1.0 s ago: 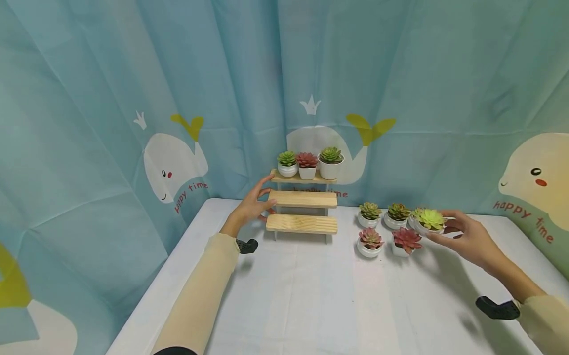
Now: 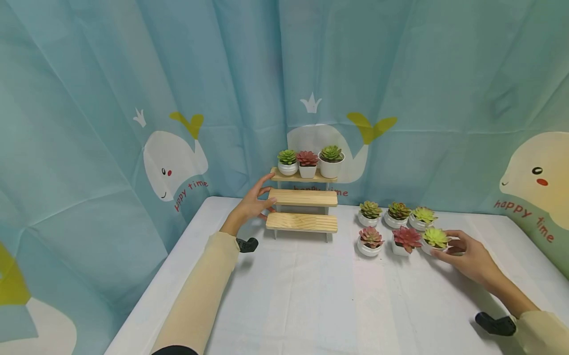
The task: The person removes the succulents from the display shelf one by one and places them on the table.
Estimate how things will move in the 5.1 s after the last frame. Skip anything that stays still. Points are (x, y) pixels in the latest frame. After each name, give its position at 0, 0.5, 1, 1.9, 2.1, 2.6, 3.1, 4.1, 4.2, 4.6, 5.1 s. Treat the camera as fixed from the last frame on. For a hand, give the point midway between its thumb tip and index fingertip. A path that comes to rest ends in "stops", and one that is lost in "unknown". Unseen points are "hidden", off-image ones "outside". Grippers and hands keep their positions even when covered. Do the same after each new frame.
right hand: (438, 244) (439, 244) (440, 244) (446, 240) (449, 235) (447, 202) (420, 183) (363, 162) (357, 162) (343, 158) (336, 157)

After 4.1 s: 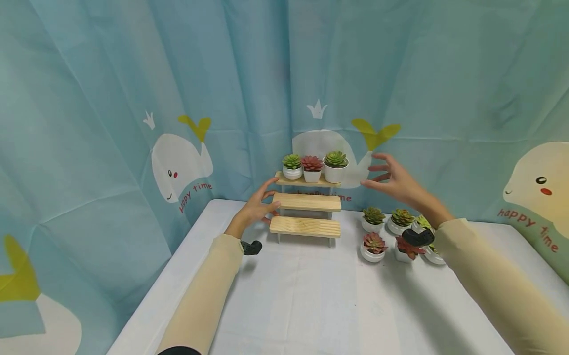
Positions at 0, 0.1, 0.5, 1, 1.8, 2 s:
right hand: (367, 167) (362, 167) (348, 163) (340, 162) stops

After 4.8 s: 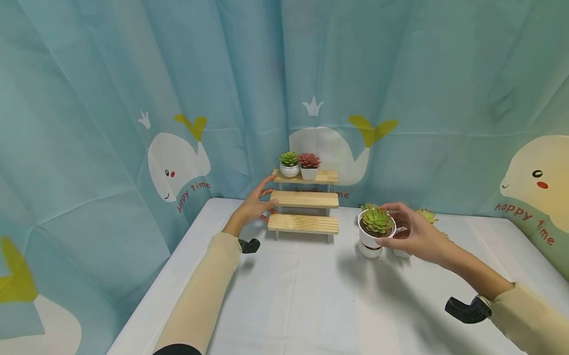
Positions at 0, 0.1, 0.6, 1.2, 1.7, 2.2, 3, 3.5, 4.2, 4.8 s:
green succulent in large white pot: (376, 227) (377, 231) (379, 251) (378, 271) (377, 276) stops
right hand: (379, 225) (380, 229) (382, 250) (380, 268) (379, 274) (380, 274) (380, 274) (384, 266) (385, 247) (374, 216)

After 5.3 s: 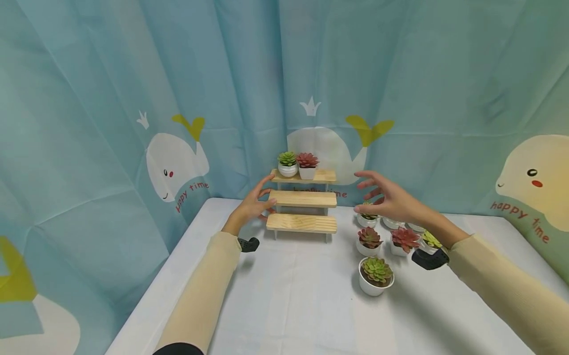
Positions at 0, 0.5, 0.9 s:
right hand: (354, 191) (339, 176) (325, 168)

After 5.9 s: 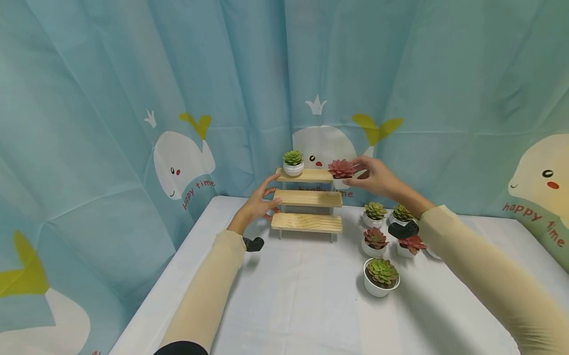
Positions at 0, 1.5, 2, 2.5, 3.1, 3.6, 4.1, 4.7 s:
red succulent in square white pot: (342, 174) (407, 227) (426, 255) (423, 271) (419, 275) stops
right hand: (345, 174) (413, 228) (430, 256) (428, 273) (424, 277) (424, 278) (423, 277) (431, 274)

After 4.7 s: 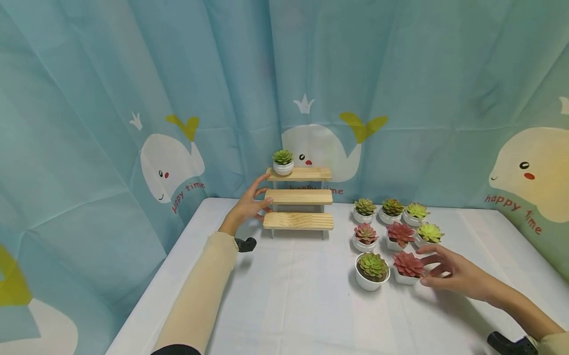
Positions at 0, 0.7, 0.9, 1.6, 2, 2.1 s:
right hand: (420, 266) (431, 231) (427, 221) (407, 185) (382, 163) (374, 160)

